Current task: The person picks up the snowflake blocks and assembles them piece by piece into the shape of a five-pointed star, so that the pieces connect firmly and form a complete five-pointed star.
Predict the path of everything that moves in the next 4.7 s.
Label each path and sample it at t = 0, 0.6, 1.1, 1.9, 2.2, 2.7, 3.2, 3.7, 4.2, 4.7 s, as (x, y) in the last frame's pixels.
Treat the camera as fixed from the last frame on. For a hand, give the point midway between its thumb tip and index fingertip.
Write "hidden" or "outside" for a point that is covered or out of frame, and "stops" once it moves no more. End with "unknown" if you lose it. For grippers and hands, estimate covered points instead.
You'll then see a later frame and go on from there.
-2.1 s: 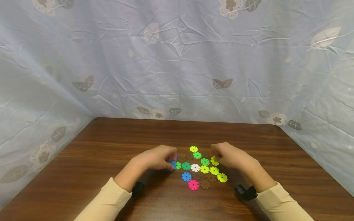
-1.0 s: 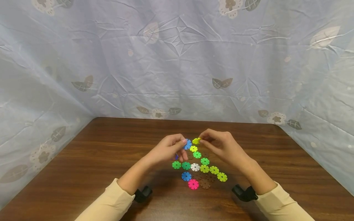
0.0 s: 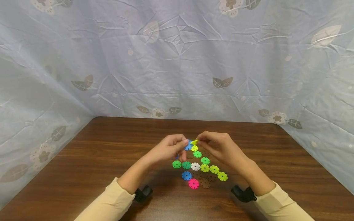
yellow snowflake block: (194, 142) (194, 142) (194, 139) (191, 135) (191, 136) (191, 136) (190, 135) (191, 135) stops
yellow snowflake block: (205, 168) (205, 168) (205, 168) (205, 168) (205, 168) (206, 167) (203, 149) (200, 141) (198, 140) (196, 141)
right hand: (197, 145) (196, 144) (198, 143) (204, 168) (203, 168) (205, 165) (201, 152) (199, 144) stops

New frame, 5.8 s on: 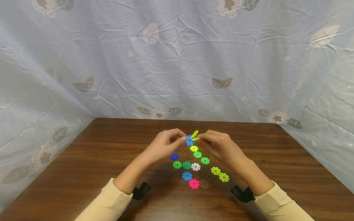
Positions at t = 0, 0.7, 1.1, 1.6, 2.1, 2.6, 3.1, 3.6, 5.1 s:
light blue snowflake block: (190, 141) (189, 142) (168, 137) (162, 141) (161, 144) (161, 145) (160, 148) hidden hidden
yellow snowflake block: (195, 134) (194, 136) (172, 132) (163, 136) (162, 140) stops
yellow snowflake block: (195, 139) (194, 141) (174, 136) (167, 139) (165, 141) (164, 142) (167, 141) hidden hidden
light green snowflake block: (177, 165) (177, 165) (177, 165) (177, 165) (177, 165) (177, 165) (177, 165) (177, 165) (181, 150)
left hand: (187, 141) (189, 143) (170, 138) (161, 143) (160, 145) (160, 145) (166, 142) (178, 162) (181, 151)
right hand: (197, 143) (195, 145) (198, 145) (199, 146) (199, 146) (199, 146) (205, 150) (212, 165) (213, 163)

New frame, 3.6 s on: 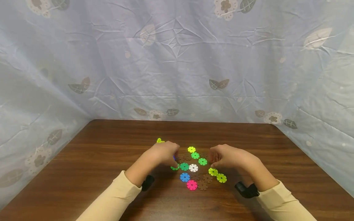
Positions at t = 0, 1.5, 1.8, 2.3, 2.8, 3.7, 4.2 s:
light green snowflake block: (175, 167) (179, 151) (183, 144) (189, 141) (192, 142) (193, 142) (188, 135)
yellow snowflake block: (213, 172) (214, 166) (209, 153) (202, 139) (199, 140) (197, 139) (194, 131)
left hand: (176, 164) (178, 152) (181, 145) (188, 142) (190, 142) (191, 142) (187, 135)
right hand: (210, 166) (211, 164) (207, 154) (202, 140) (201, 140) (199, 140) (202, 140)

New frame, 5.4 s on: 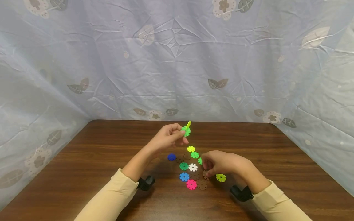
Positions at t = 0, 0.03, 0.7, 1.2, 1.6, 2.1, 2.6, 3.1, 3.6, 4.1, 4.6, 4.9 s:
light green snowflake block: (186, 131) (186, 131) (188, 135) (191, 138) (192, 138) (193, 135) (194, 132) (190, 137) (186, 141) (159, 149) (152, 154) (147, 153)
yellow snowflake block: (189, 125) (189, 125) (192, 128) (195, 132) (196, 132) (196, 129) (198, 126) (194, 131) (191, 135) (162, 144) (154, 149) (148, 148)
brown snowflake block: (206, 175) (206, 174) (201, 139) (199, 135) (198, 135) (198, 133) (200, 130) (197, 135) (193, 139) (164, 148) (157, 152) (151, 151)
left hand: (184, 134) (184, 134) (186, 137) (188, 140) (189, 140) (191, 138) (190, 132) (192, 139) (188, 143) (160, 150) (153, 155) (146, 154)
right hand: (206, 173) (206, 172) (201, 140) (201, 136) (200, 137) (199, 135) (201, 132) (198, 136) (199, 139) stops

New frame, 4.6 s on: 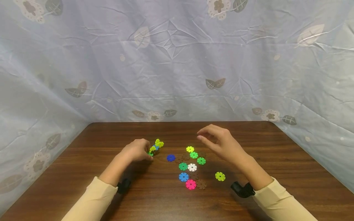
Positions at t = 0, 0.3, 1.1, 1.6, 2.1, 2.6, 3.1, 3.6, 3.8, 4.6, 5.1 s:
light green snowflake block: (150, 154) (145, 153) (144, 154) stops
yellow snowflake block: (152, 149) (147, 148) stops
brown snowflake block: (155, 153) (149, 152) stops
light blue snowflake block: (184, 177) (184, 177) (184, 177) (184, 177) (184, 177) (185, 177) (183, 172) (188, 162) (190, 157) (194, 154) (194, 155)
yellow snowflake block: (220, 176) (220, 176) (220, 176) (220, 176) (219, 176) (219, 176) (217, 171) (208, 154) (205, 151) (200, 150) (198, 152)
left hand: (151, 156) (145, 155) (143, 156) (151, 149) (184, 175) (185, 178) (184, 171) (187, 162) (189, 158) stops
right hand: (197, 138) (197, 139) (199, 142) (209, 158) (218, 177) (218, 177) (214, 170) (207, 155) (205, 153) (202, 153) (202, 154)

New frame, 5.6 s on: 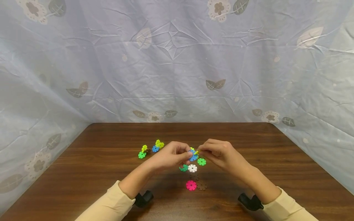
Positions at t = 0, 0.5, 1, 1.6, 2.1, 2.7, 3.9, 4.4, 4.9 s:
light blue snowflake block: (194, 155) (188, 150) (188, 148) (188, 148) (188, 147) (189, 148) (192, 150) stops
yellow snowflake block: (197, 152) (194, 144) (192, 141) (192, 141) (191, 140) (193, 142) (197, 143) (196, 143) (197, 146)
brown snowflake block: (202, 185) (202, 185) (202, 185) (201, 184) (202, 175) (202, 148) (199, 148) stops
left hand: (191, 156) (187, 152) (186, 149) (187, 150) (186, 149) (187, 149) (191, 151) (191, 152) (191, 154)
right hand: (199, 154) (204, 154) (200, 182) (201, 185) (199, 175) (200, 150) (199, 150) (199, 152) (198, 155)

